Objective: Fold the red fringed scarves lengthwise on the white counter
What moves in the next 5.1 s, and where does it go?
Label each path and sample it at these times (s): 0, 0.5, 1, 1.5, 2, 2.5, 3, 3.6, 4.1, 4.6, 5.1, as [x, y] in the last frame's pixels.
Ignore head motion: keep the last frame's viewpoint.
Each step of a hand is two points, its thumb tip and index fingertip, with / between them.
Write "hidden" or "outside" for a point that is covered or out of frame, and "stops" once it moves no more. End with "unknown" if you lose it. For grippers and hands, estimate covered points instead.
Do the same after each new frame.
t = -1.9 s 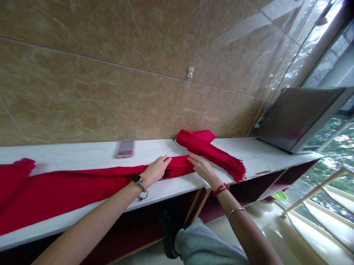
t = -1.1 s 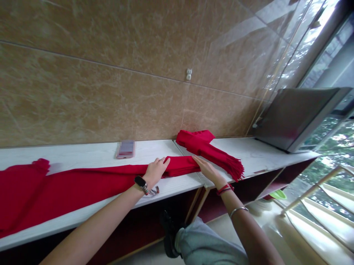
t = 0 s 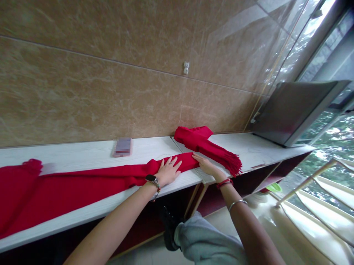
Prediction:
long red fringed scarf: [100, 184] [101, 183] [108, 184] [115, 186] [102, 187] [100, 188] [100, 187] [106, 183] [102, 184] [104, 180] [103, 181]
left hand: [180, 172]/[181, 162] [185, 170]/[183, 160] [100, 179]/[103, 163] [10, 198]/outside outside outside outside [48, 181]/[67, 166] [16, 194]/[38, 185] [7, 198]/[26, 181] outside/[6, 187]
right hand: [201, 163]/[190, 156] [188, 163]/[184, 157] [156, 166]/[152, 157] [140, 172]/[134, 165] [110, 186]/[108, 176] [112, 184]/[111, 176] [112, 184]/[110, 176] [123, 174]/[116, 171] [121, 176]/[113, 175] [137, 169]/[126, 165] [135, 178]/[124, 176]

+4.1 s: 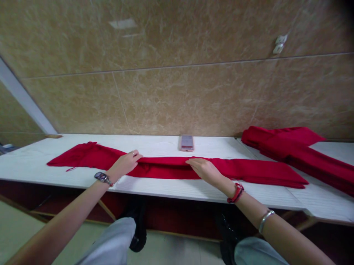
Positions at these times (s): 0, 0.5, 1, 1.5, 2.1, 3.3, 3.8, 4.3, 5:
long red fringed scarf: [177, 168] [177, 165] [177, 166] [179, 167] [181, 165] [186, 164] [185, 164] [184, 164] [179, 162]
left hand: [136, 160]/[143, 157] [132, 161]/[138, 154] [126, 159]/[131, 155] [168, 162]/[173, 157] [169, 156]/[166, 158] [186, 170]/[187, 161] [185, 171]/[184, 161] [185, 168]/[182, 161] [210, 170]/[206, 160]
right hand: [192, 166]/[185, 163] [205, 164]/[194, 157] [203, 172]/[193, 166] [203, 167]/[198, 159] [212, 165]/[208, 159] [203, 168]/[200, 159] [206, 170]/[200, 162] [245, 160]/[241, 155] [272, 165]/[269, 160]

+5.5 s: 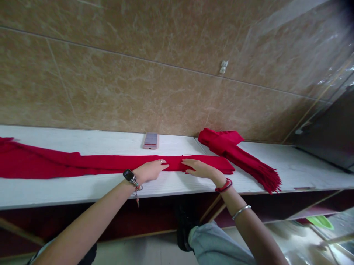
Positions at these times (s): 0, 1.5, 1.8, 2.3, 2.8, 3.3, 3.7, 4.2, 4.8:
long red fringed scarf: [139, 161] [130, 168] [129, 168] [133, 166] [129, 167] [136, 163] [133, 166] [131, 166] [134, 165]
right hand: [186, 170]/[180, 163] [138, 174]/[129, 172] [139, 172]/[130, 167] [144, 169]/[134, 164] [142, 168]/[133, 164] [115, 169]/[104, 166] [118, 165]/[107, 160] [114, 169]/[106, 166] [117, 173]/[102, 174]

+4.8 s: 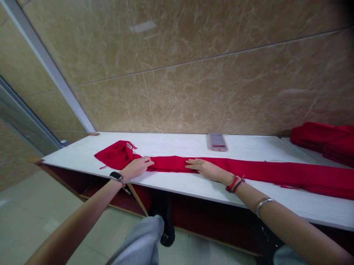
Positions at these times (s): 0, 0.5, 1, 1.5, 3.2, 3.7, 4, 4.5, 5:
left hand: [144, 165]/[151, 164] [146, 170]/[155, 166] [175, 164]/[177, 158] [192, 166]/[191, 157] [255, 178]/[251, 166] [212, 167]/[210, 154] [194, 169]/[203, 163] [182, 166]/[198, 164] [187, 171]/[199, 164]
right hand: [196, 169]/[184, 168] [193, 173]/[183, 170] [200, 173]/[194, 162] [234, 170]/[227, 165] [276, 173]/[266, 163] [242, 166]/[236, 154] [221, 175]/[211, 165] [213, 167]/[208, 167] [229, 166]/[223, 163]

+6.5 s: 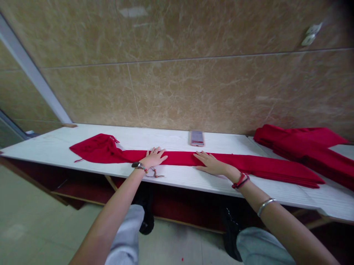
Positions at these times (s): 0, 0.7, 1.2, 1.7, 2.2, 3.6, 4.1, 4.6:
long red fringed scarf: [184, 158] [191, 158] [197, 144] [200, 156] [201, 156] [198, 156] [195, 157] [192, 149]
left hand: [166, 157]/[165, 151] [201, 152]/[200, 153] [222, 135]/[219, 133] [309, 131]/[308, 132] [275, 171]/[271, 156] [263, 163]/[270, 160] [263, 170]/[266, 161] [222, 165]/[225, 157]
right hand: [197, 167]/[194, 155] [205, 160]/[202, 159] [223, 147]/[215, 144] [316, 149]/[307, 142] [309, 165]/[301, 158] [300, 156]/[292, 150] [297, 166]/[286, 161] [266, 165]/[257, 157]

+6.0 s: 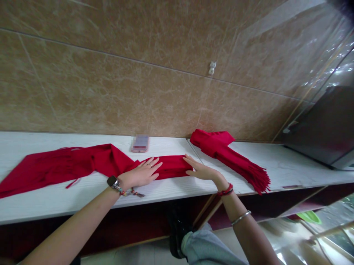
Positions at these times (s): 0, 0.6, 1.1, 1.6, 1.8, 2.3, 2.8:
long red fringed scarf: [123, 164] [127, 169] [125, 172] [119, 174] [120, 171] [117, 173] [107, 176]
left hand: [158, 174]/[162, 164] [131, 167]/[134, 154] [55, 174]/[62, 162] [31, 171]/[22, 157] [8, 172]/[18, 160] [6, 169]/[15, 153] outside
right hand: [187, 169]/[182, 156] [174, 164]/[171, 157] [159, 168]/[155, 161] [117, 175]/[114, 164] [104, 182]/[102, 173] [109, 181]/[104, 176] [109, 183]/[106, 176]

